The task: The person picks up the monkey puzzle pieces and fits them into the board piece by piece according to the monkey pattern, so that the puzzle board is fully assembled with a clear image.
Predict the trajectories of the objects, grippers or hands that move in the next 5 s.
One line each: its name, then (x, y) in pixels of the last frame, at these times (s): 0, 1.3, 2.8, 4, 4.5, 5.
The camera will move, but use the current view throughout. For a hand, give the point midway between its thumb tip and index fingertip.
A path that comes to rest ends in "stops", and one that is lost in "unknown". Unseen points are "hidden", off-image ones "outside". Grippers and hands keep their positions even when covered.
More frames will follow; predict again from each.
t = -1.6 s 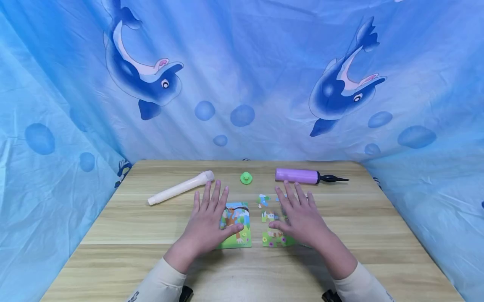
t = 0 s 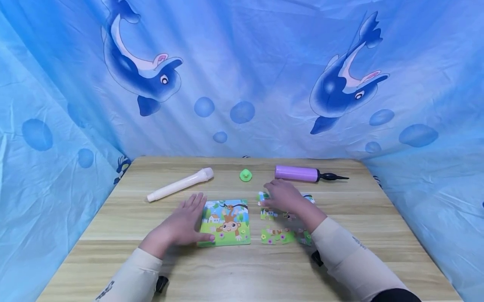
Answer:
puzzle piece with cloud and leaves: (263, 197) (228, 205) (213, 207) stops
puzzle piece with monkey tail: (283, 197) (283, 197) (283, 197) (282, 196) (273, 193) (240, 200)
left hand: (205, 218) (202, 228) (204, 229) unknown
right hand: (259, 196) (227, 207) (212, 213) (276, 200) (269, 198) (238, 202)

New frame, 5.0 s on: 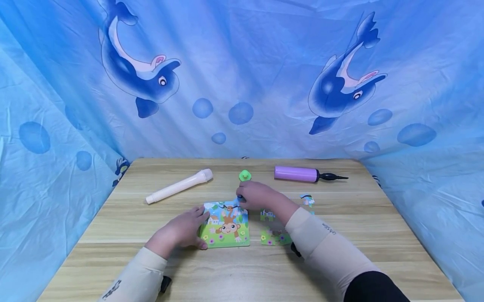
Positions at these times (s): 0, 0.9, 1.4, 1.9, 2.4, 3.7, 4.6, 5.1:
puzzle piece with monkey tail: (240, 201) (221, 206) (221, 207) (223, 207) stops
puzzle piece with branch and sky: (308, 200) (308, 200) (308, 200) (308, 200) (308, 200) hidden (299, 197) (272, 195)
right hand: (238, 203) (217, 213) (216, 213) (216, 212) (217, 214) (283, 193) (291, 200) (264, 198)

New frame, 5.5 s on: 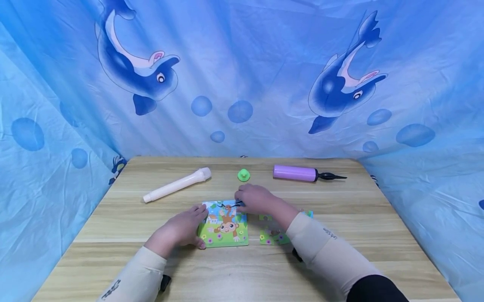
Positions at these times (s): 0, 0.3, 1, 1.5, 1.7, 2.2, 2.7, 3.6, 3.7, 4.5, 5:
puzzle piece with house and fence: (265, 217) (265, 217) (265, 217) (265, 217) (265, 217) (265, 217) (266, 213) (231, 217) (223, 218) (211, 220) (211, 220)
right hand: (234, 208) (229, 211) (227, 214) (231, 213) (231, 213) (241, 204) (266, 217) (229, 222) (223, 225) (212, 226) (210, 226)

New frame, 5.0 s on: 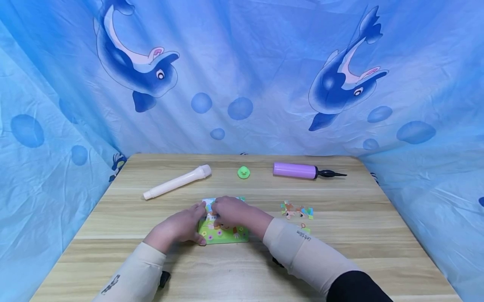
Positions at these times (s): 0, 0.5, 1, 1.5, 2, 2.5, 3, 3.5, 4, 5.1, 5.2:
puzzle piece with monkey face: (290, 209) (290, 209) (290, 209) (288, 208) (285, 207) (260, 206) (228, 217) (223, 217) stops
right hand: (210, 223) (227, 214) (276, 205) (282, 214) (280, 213) (254, 212) (225, 223) (216, 227) (216, 228) (279, 201) (288, 206)

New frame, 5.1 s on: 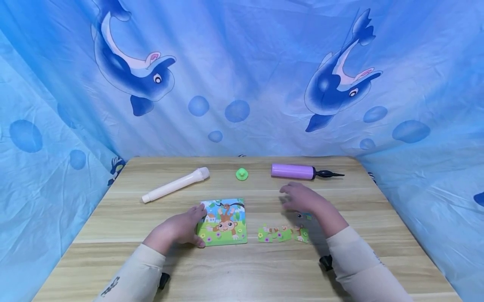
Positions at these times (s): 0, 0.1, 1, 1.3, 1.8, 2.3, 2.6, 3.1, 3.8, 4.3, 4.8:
puzzle piece with monkey ear and tree: (304, 216) (304, 216) (283, 207) (270, 208) (236, 213) (231, 218) (232, 218) (237, 217) stops
green puzzle piece with flowers: (265, 235) (265, 235) (265, 235) (265, 235) (265, 235) (265, 235) (265, 235) (265, 235) (263, 234) (261, 234) (239, 233)
right hand: (277, 202) (286, 207) (279, 211) (266, 211) (234, 218) (226, 224) (226, 224) (234, 214) (261, 237) (263, 239) (240, 237)

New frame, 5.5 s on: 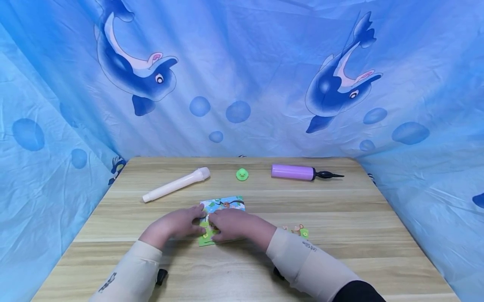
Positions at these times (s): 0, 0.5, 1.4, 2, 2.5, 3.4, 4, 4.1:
green puzzle piece with monkey chin: (281, 236) (281, 236) (281, 236) (281, 236) (277, 232) (241, 230) (222, 232) (221, 231)
right hand: (211, 236) (212, 240) (218, 234) (268, 231) (274, 235) (238, 233) (217, 236) (216, 235)

